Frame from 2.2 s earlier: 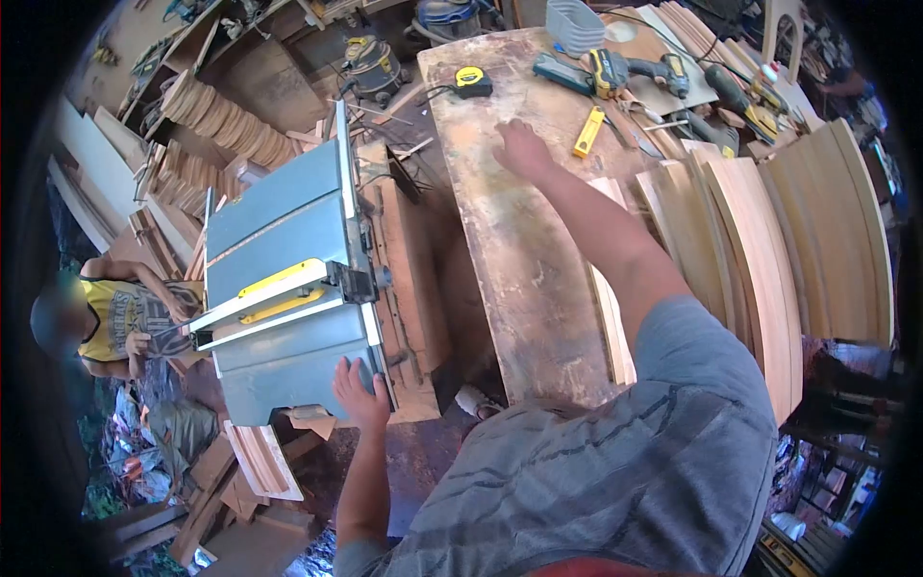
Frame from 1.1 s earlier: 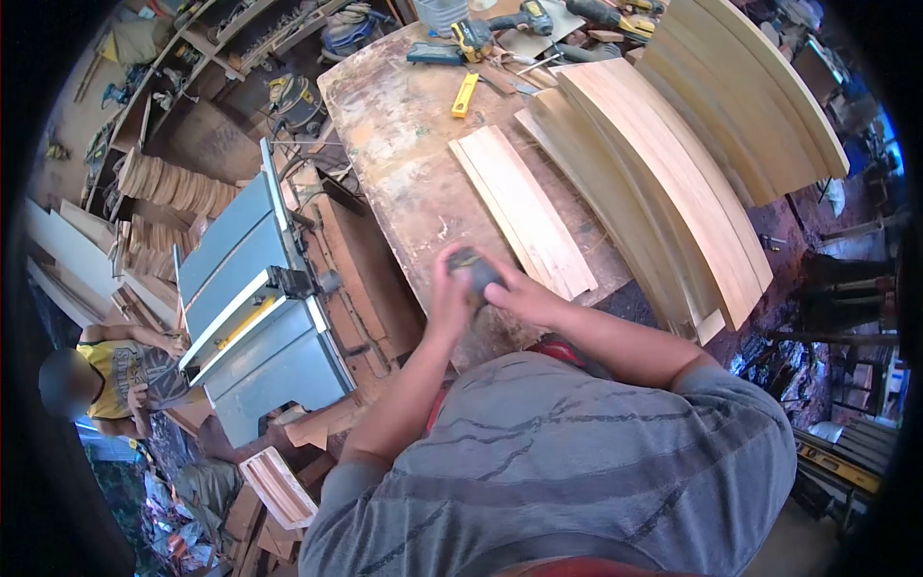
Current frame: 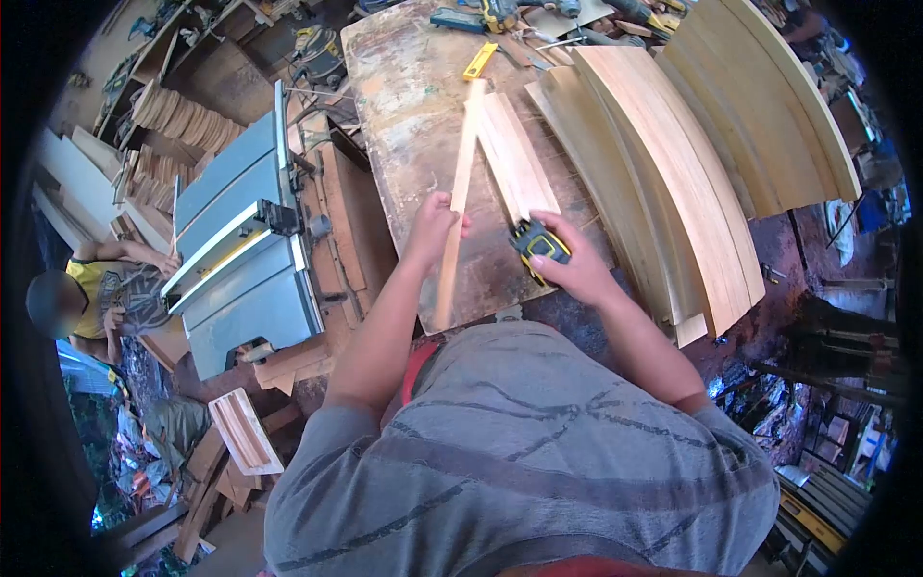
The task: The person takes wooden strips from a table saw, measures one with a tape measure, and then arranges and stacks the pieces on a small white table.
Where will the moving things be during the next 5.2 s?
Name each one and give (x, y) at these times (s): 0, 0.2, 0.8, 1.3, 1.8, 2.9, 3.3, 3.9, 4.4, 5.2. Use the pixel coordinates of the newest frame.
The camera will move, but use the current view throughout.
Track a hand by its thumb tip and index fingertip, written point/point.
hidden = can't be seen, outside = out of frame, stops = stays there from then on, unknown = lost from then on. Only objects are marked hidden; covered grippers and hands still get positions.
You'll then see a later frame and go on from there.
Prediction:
yellow and black tape measure: (539, 248) (474, 225) (336, 303) (379, 299) (393, 276) (391, 273) (437, 221) (399, 51) (411, 52) (411, 52)
pale wooden strip: (460, 202) (438, 217) (333, 281) (324, 275) (332, 261) (327, 263) (368, 240) (451, 156) (427, 181) (345, 271)
pale wooden strip: hidden hidden hidden hidden hidden hidden (272, 201) (272, 201) (363, 145) (387, 175)
left hand: (456, 215)/(458, 205) (435, 235)/(438, 216) (344, 309)/(340, 276) (329, 292)/(324, 255) (335, 273)/(328, 236) (331, 272)/(325, 237) (376, 247)/(365, 218) (457, 170)/(447, 146) (414, 228)/(417, 195) (359, 296)/(345, 272)
right hand: (531, 260)/(532, 215) (466, 255)/(473, 194) (346, 323)/(343, 267) (376, 318)/(371, 266) (391, 297)/(381, 245) (385, 299)/(373, 247) (426, 211)/(428, 181) (394, 61)/(394, 36) (377, 144)/(368, 140) (419, 206)/(410, 184)

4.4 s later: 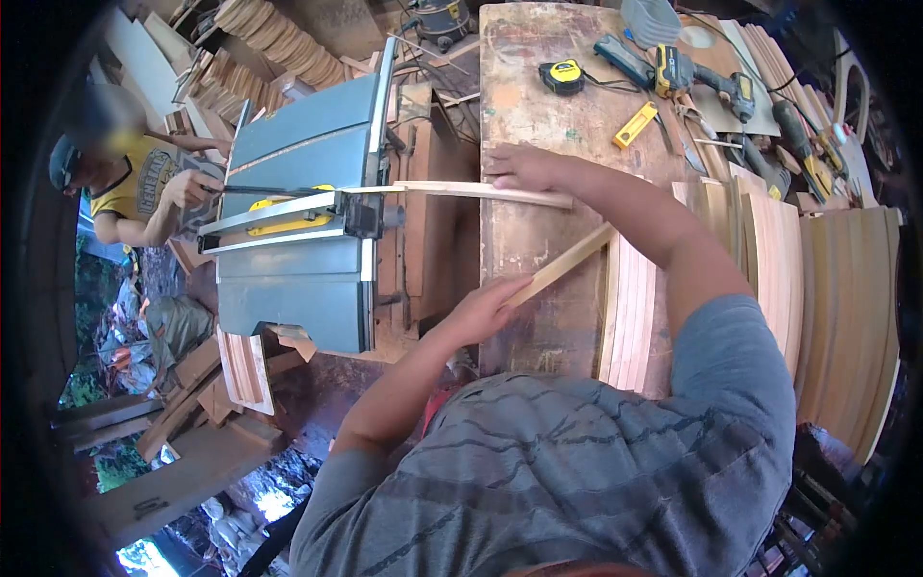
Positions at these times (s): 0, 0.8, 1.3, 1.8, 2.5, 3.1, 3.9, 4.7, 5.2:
pale wooden strip: (548, 274) (428, 326) (555, 276) (571, 283) (587, 285) (590, 286) (595, 290) (592, 289) (600, 303)
pale wooden strip: (487, 190) (511, 256) (614, 317) (620, 331) (616, 323) (621, 324) (625, 324) (622, 322) (632, 331)
left hand: (510, 306)/(527, 274) (430, 355)/(422, 323) (551, 290)/(551, 259) (571, 290)/(569, 268) (591, 297)/(582, 266) (597, 302)/(585, 250) (608, 310)/(588, 251) (607, 331)/(592, 275) (631, 261)/(632, 217)
right hand: (497, 179)/(487, 166) (520, 273)/(519, 243) (580, 350)/(601, 320) (600, 348)/(611, 313) (589, 341)/(605, 310) (599, 338)/(605, 311) (628, 320)/(660, 291) (627, 319)/(654, 292) (598, 401)/(625, 349)

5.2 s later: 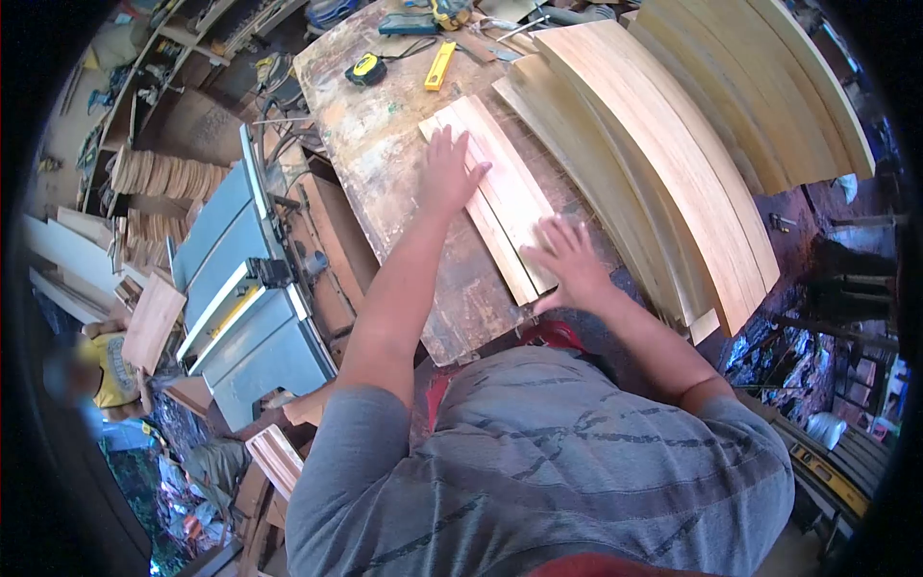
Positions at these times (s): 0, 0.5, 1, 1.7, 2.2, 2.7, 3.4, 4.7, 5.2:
left hand: (487, 166)/(464, 132) (491, 118)/(475, 91) (476, 112)/(458, 90) (495, 157)/(469, 125) (510, 195)/(490, 159) (382, 325)/(363, 305) (332, 368)/(306, 358) (316, 349)/(291, 340) (317, 349)/(291, 340)
right hand: (538, 305)/(526, 241) (532, 310)/(519, 262) (536, 311)/(519, 261) (537, 278)/(533, 229) (519, 188)/(518, 162) (483, 221)/(492, 163) (481, 215)/(492, 162) (487, 208)/(503, 153) (487, 210)/(501, 155)

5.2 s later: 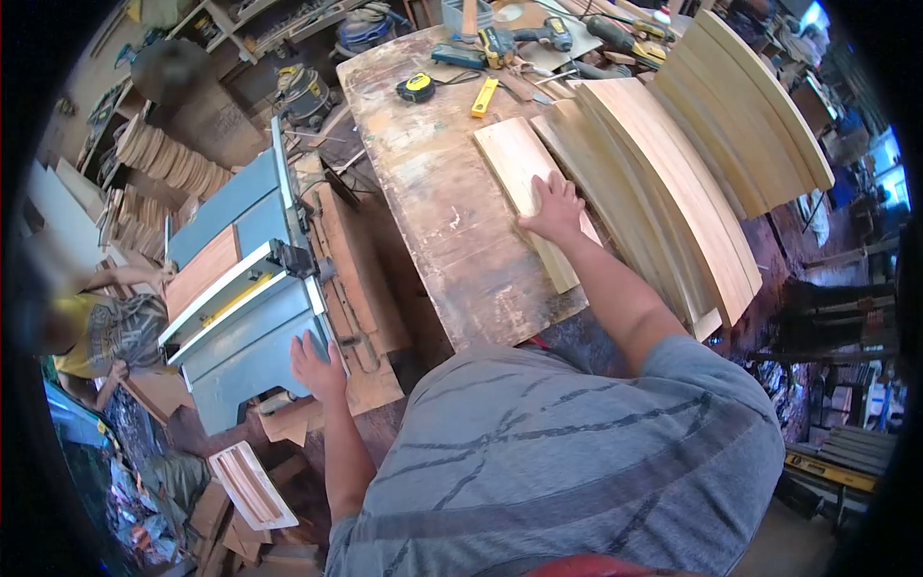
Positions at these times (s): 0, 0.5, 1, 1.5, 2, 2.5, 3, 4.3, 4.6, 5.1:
reddish wooden strip: hidden hidden hidden hidden hidden (316, 227) (467, 189) (512, 212) stops
right hand: (522, 224)/(537, 178) (499, 267)/(489, 215) (516, 241)/(523, 190) (531, 222)/(554, 176) (408, 229)/(409, 198) (378, 200)/(371, 189) (511, 208)/(514, 195) (530, 242)/(563, 189) (523, 246)/(546, 195) (499, 253)/(519, 201)

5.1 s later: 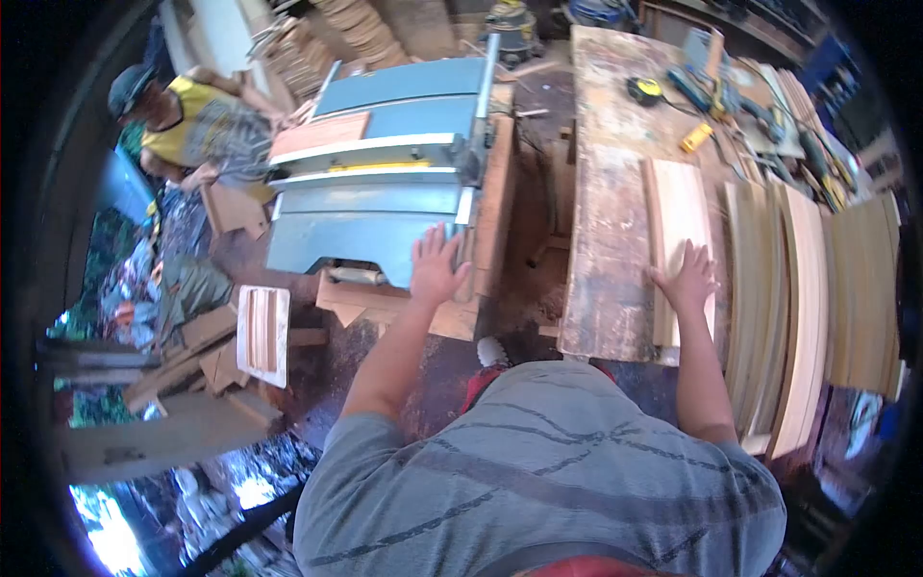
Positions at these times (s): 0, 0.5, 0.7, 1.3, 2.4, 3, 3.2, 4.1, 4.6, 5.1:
reddish wooden strip: hidden hidden hidden hidden hidden hidden (503, 143) (669, 251) stops
left hand: (465, 263)/(454, 234) (464, 263)/(457, 236) (462, 262)/(458, 237) (462, 261)/(457, 235) (460, 262)/(459, 236) (459, 262)/(458, 237) (460, 262)/(460, 236) (459, 263)/(458, 237) (535, 270)/(541, 251) (571, 283)/(566, 278)
right hand: (648, 275)/(687, 244) (613, 242)/(618, 217) (618, 235)/(628, 214) (635, 231)/(646, 210) (610, 210)/(622, 187) (576, 181)/(589, 152) (573, 175)/(584, 143) (660, 281)/(669, 275) (562, 294)/(565, 276) (526, 318)/(530, 307)

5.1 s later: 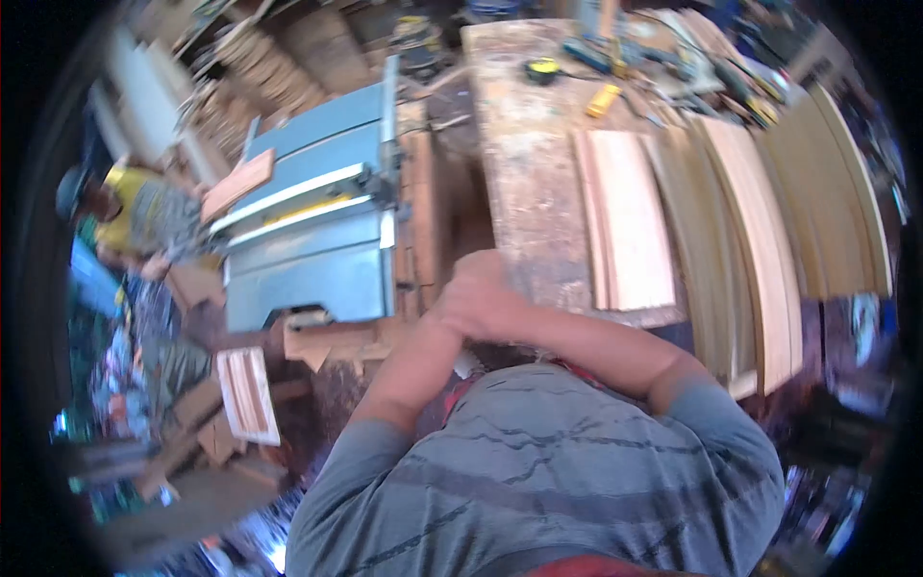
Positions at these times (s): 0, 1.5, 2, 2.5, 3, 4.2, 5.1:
bunch of pale wooden strips: (636, 218) (534, 269) (536, 290) (542, 297) (470, 307) (258, 404) (266, 389)
reddish wooden strip: (606, 219) (495, 273) (501, 291) (510, 298) (441, 314) (256, 412) (262, 390)
reddish wooden strip: (591, 219) (500, 264) (482, 299) (483, 315) (398, 365) (223, 417) (228, 398)
left hand: (501, 276)/(496, 273) (503, 278)/(493, 275) (496, 297)/(488, 280) (508, 319)/(484, 293) (436, 373)/(398, 351) (239, 415)/(234, 411) (236, 400)/(235, 395)
right hand: (450, 320)/(453, 308) (564, 296)/(572, 256) (554, 327)/(568, 295) (552, 361)/(570, 327) (499, 396)/(509, 344) (249, 426)/(252, 405) (253, 412)/(258, 399)

